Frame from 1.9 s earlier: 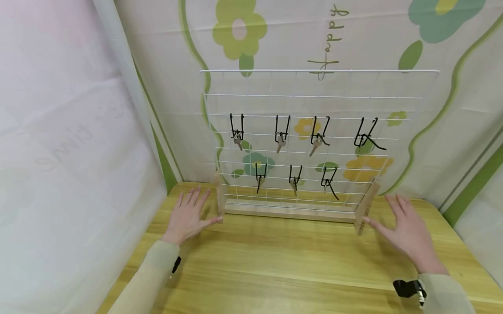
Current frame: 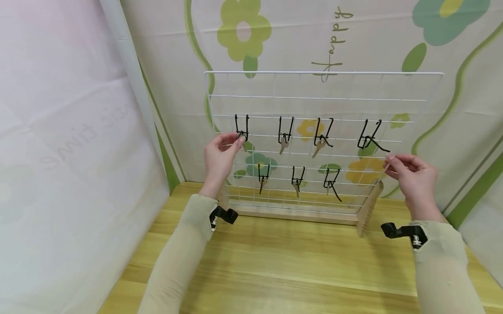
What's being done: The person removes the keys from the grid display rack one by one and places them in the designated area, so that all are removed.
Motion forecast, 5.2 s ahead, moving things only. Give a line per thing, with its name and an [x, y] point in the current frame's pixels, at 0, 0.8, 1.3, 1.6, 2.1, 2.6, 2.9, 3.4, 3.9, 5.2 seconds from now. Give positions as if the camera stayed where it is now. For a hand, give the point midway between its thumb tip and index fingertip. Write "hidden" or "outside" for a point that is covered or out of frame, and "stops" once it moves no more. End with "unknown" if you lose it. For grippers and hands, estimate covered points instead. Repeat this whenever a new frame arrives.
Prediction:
silver key: [240, 141] [242, 140] [241, 145] [239, 150] [230, 177] [229, 232] [228, 243] [230, 244] [232, 242] hidden
left hand: [241, 137] [243, 135] [238, 136] [236, 141] [227, 169] [231, 224] [232, 235] [234, 236] [232, 236] [282, 142]

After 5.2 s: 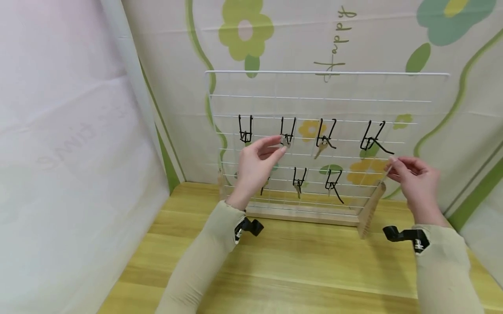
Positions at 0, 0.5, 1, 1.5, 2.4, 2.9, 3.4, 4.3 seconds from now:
silver key: [285, 145] [287, 145] [288, 146] [289, 152] [278, 181] [258, 218] [250, 241] [253, 246]
left hand: [284, 143] [286, 140] [287, 140] [289, 143] [277, 172] [256, 210] [250, 233] [254, 239]

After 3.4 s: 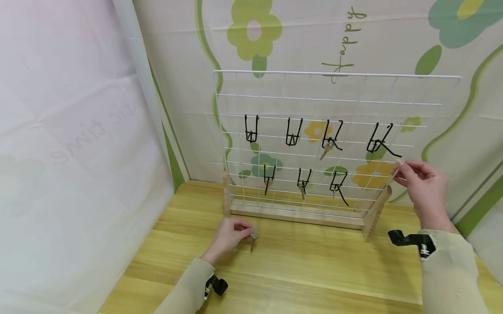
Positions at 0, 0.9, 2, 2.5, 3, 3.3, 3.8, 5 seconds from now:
left hand: [254, 232] [257, 238] [255, 239] [254, 234] [264, 204] [287, 183] [322, 154] [335, 145]

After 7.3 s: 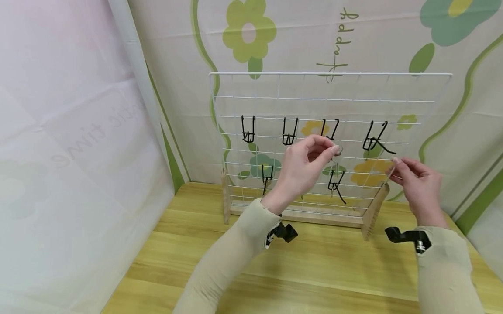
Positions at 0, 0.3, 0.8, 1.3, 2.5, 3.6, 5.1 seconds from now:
silver key: [337, 155] [322, 177] [294, 227] [277, 242] [277, 244] [279, 245] hidden
left hand: [338, 149] [323, 169] [293, 219] [279, 235] [278, 239] [278, 234] [374, 146]

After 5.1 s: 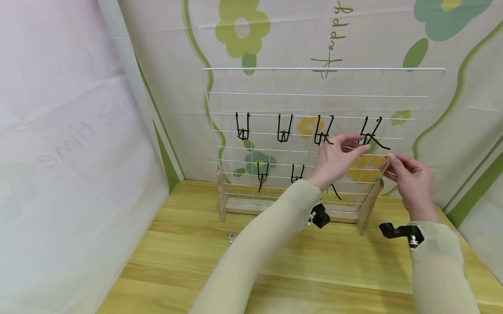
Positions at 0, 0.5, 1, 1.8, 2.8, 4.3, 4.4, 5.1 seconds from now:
silver key: hidden [368, 141] [368, 141] [372, 143] [352, 192] [297, 244] stops
left hand: [369, 142] [372, 140] [373, 139] [377, 138] [356, 183] [300, 239] [299, 239] [280, 220]

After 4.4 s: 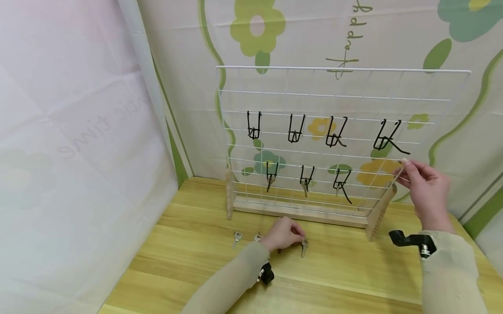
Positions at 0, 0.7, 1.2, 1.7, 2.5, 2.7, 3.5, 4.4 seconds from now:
left hand: [306, 241] [288, 221] [224, 141] [228, 140] stops
right hand: [406, 161] [405, 162] [406, 162] [405, 162] [424, 162] [398, 168] [282, 192] [273, 181]

